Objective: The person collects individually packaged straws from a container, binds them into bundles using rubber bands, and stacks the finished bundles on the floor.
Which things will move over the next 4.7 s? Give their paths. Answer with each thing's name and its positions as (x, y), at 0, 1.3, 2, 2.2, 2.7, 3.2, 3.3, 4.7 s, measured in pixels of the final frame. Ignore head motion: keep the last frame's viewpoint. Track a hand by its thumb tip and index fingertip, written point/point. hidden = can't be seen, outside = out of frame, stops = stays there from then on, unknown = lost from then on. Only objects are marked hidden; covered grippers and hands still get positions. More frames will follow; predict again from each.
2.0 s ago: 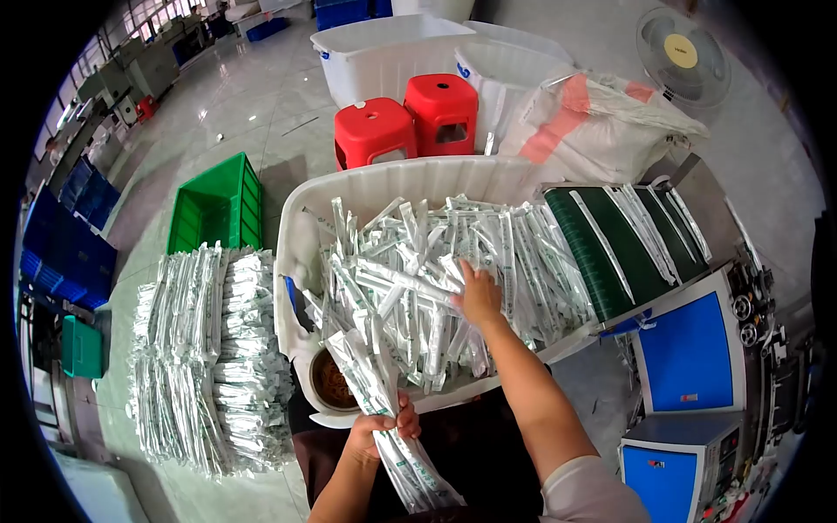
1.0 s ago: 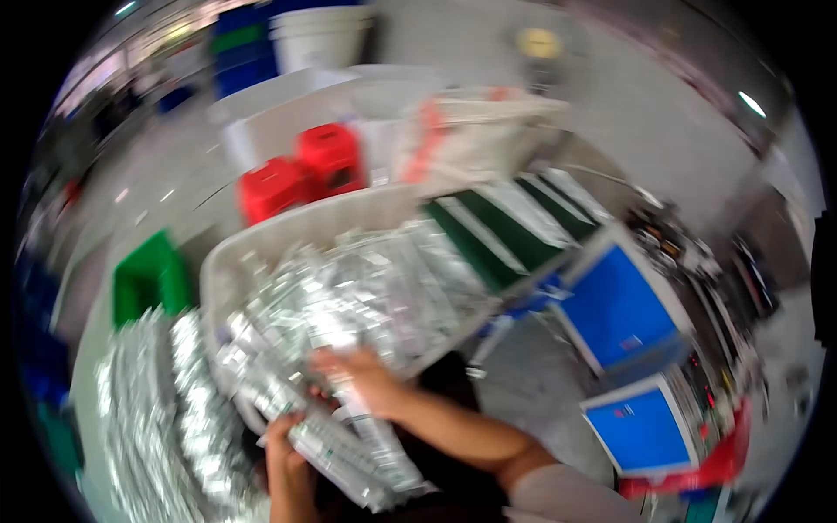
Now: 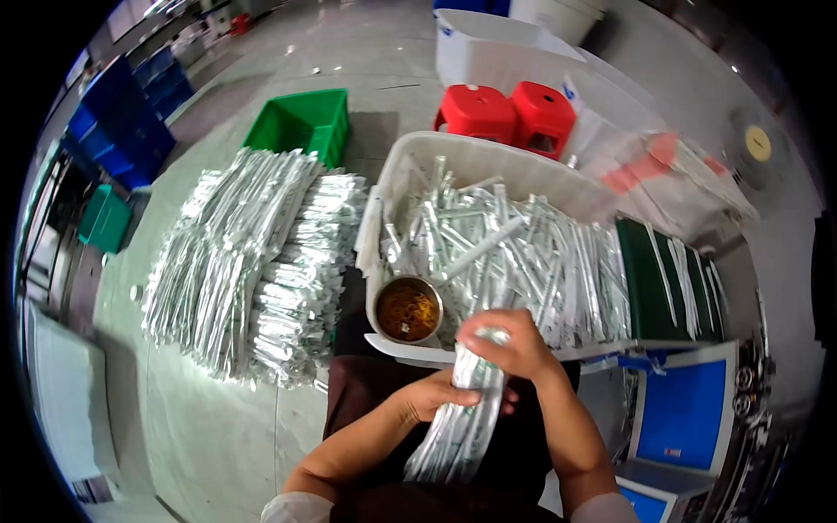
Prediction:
bundle of wrapped straws: (468, 399) (425, 388) (427, 415) (450, 415) (473, 426) (290, 312) (244, 294) hidden
rubber band: hidden (464, 338) (479, 394) (468, 380) hidden hidden hidden hidden
left hand: (484, 396)/(506, 378) (430, 385)/(439, 347) (429, 437)/(458, 406) (452, 439)/(483, 407) (485, 462)/(512, 425) (309, 343)/(278, 328) (268, 319)/(240, 311) (394, 355)/(389, 327)
right hand: (471, 340)/(468, 332) (467, 349)/(473, 345) (534, 385)/(532, 394) (515, 381)/(522, 335) (513, 401)/(510, 294) (417, 366)/(414, 339) (445, 370)/(443, 352) (568, 283)/(583, 271)

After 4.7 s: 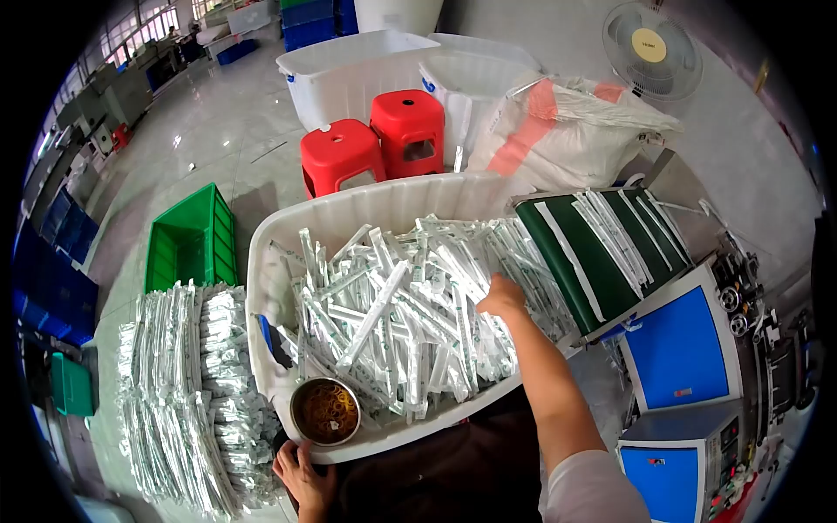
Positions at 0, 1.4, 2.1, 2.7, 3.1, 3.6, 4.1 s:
bundle of wrapped straws: (471, 275) (406, 491) (327, 502) (330, 498) outside outside outside
left hand: (327, 464)/(307, 444) (414, 493)/(429, 471) (329, 500)/(336, 477) (330, 488)/(323, 461) outside/(407, 507) outside/(430, 510) outside/(442, 511)
right hand: (482, 310)/(497, 286) (386, 465)/(395, 401) (300, 408)/(309, 418) (334, 458)/(330, 454) (422, 383)/(411, 378) outside/(364, 490) outside/(360, 431)

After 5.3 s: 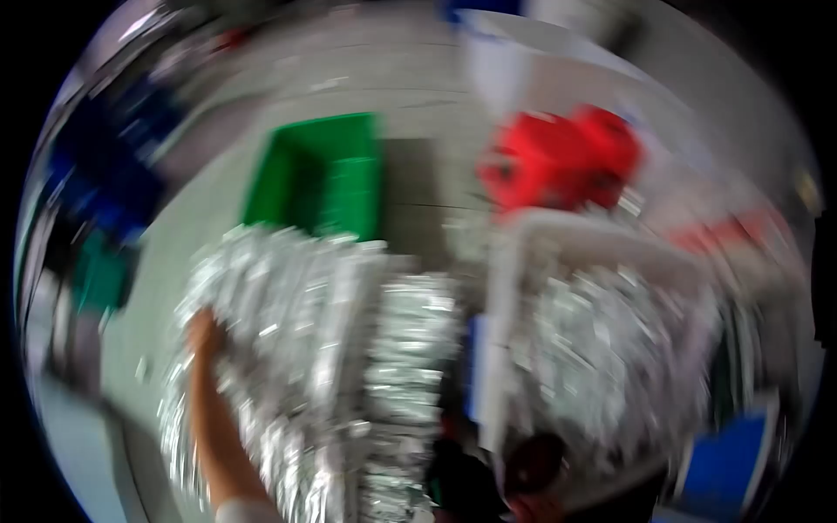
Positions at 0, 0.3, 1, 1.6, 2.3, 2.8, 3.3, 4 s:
few wrapped straws: hidden hidden hidden (650, 283) (798, 351) (699, 458) (706, 428) (633, 508)
left hand: (205, 322)/(191, 315) (268, 418)/(246, 404) (467, 491)/(455, 497) (452, 490)/(440, 496) (424, 513)/(414, 518) (642, 512)/(646, 486) (638, 493)/(641, 500) outside
right hand: (490, 507)/(498, 482) outside/(546, 495) (654, 364)/(670, 343) (649, 312)/(649, 302) (808, 335)/(802, 325) (709, 440)/(706, 428) (716, 404)/(705, 403) outside

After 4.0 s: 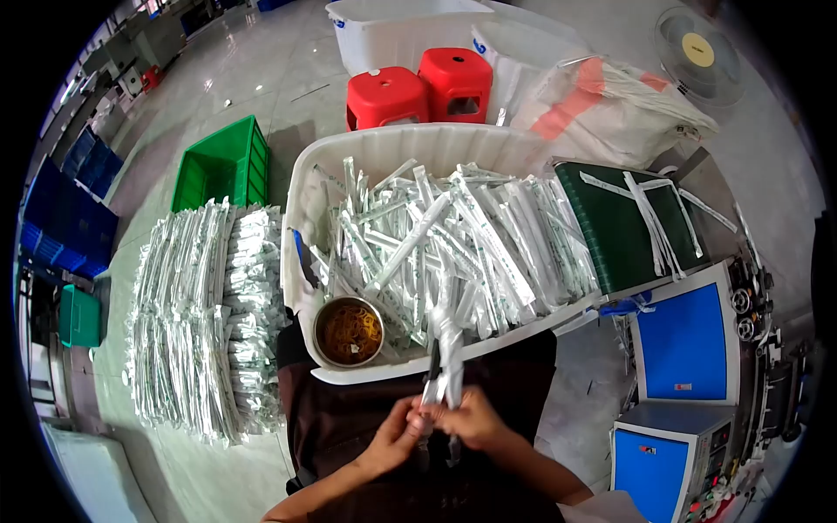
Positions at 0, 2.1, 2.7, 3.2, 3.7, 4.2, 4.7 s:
few wrapped straws: (445, 379) hidden (622, 424) (522, 457) (554, 430) (657, 336) hidden

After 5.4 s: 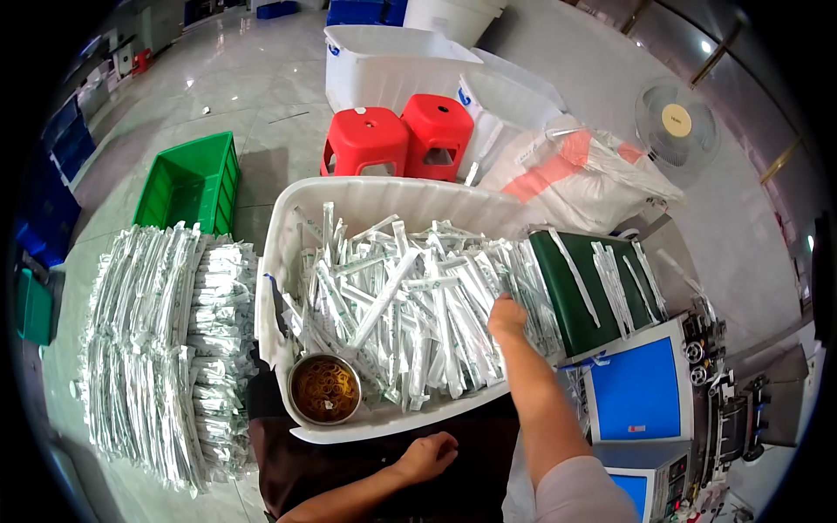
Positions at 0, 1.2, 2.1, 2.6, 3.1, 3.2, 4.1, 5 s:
bundle of wrapped straws: (487, 288) (432, 428) (421, 415) (387, 402) (377, 421) (379, 428) (363, 440) (273, 457)
left hand: (455, 453)/(453, 444) (442, 433)/(449, 403) (437, 422)/(448, 387) (395, 401)/(400, 381) (383, 409)/(389, 391) (384, 411)/(390, 395) (367, 435)/(389, 405) (293, 470)/(293, 438)
right hand: (500, 308)/(510, 296) (482, 356)/(486, 322) (419, 474)/(407, 457) (503, 314)/(511, 311) (475, 354)/(489, 334) (472, 366)/(486, 344) (426, 355)/(462, 307) (338, 384)/(341, 385)

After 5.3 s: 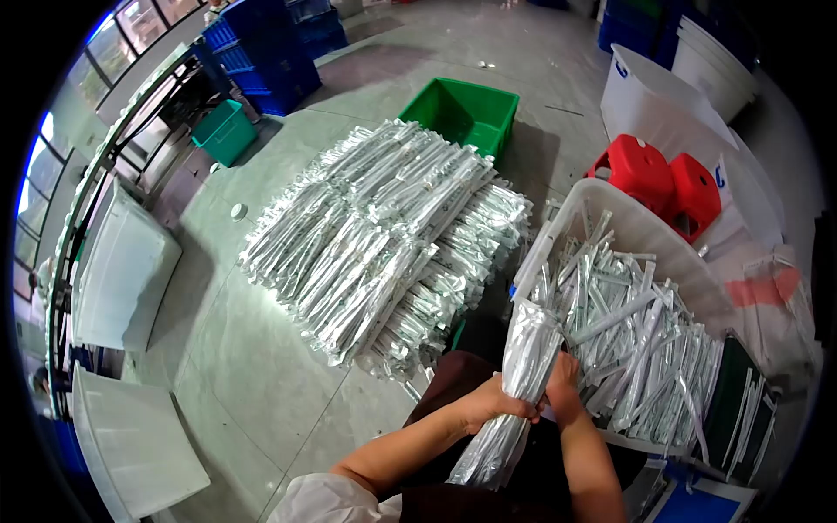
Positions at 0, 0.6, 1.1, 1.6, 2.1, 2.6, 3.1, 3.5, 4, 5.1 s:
bundle of wrapped straws: (513, 392) (553, 432) (559, 445) (592, 478) (529, 349) (468, 202) hidden hidden hidden hidden
bundle of wrapped straws: hidden hidden hidden hidden hidden hidden (674, 379) (665, 365) (663, 406) (583, 432)
rubber band: hidden (597, 379) (589, 422) (576, 469) hidden hidden hidden hidden hidden hidden
left hand: (528, 415)/(542, 395) (554, 470)/(584, 434) (540, 472)/(572, 459) (563, 497)/(584, 481) (530, 388)/(525, 358) (467, 226)/(448, 199) (481, 365)/(486, 334) (488, 369)/(499, 343) (623, 412)/(625, 378) (578, 441)/(599, 438)
right hand: (549, 359)/(548, 360) (621, 385)/(621, 386) (628, 436)/(654, 400) (621, 458)/(649, 407) (555, 416)/(567, 381) (635, 411)/(662, 401) (663, 374)/(688, 377) (654, 374)/(681, 363) (654, 417)/(655, 393) (634, 359)/(658, 322)

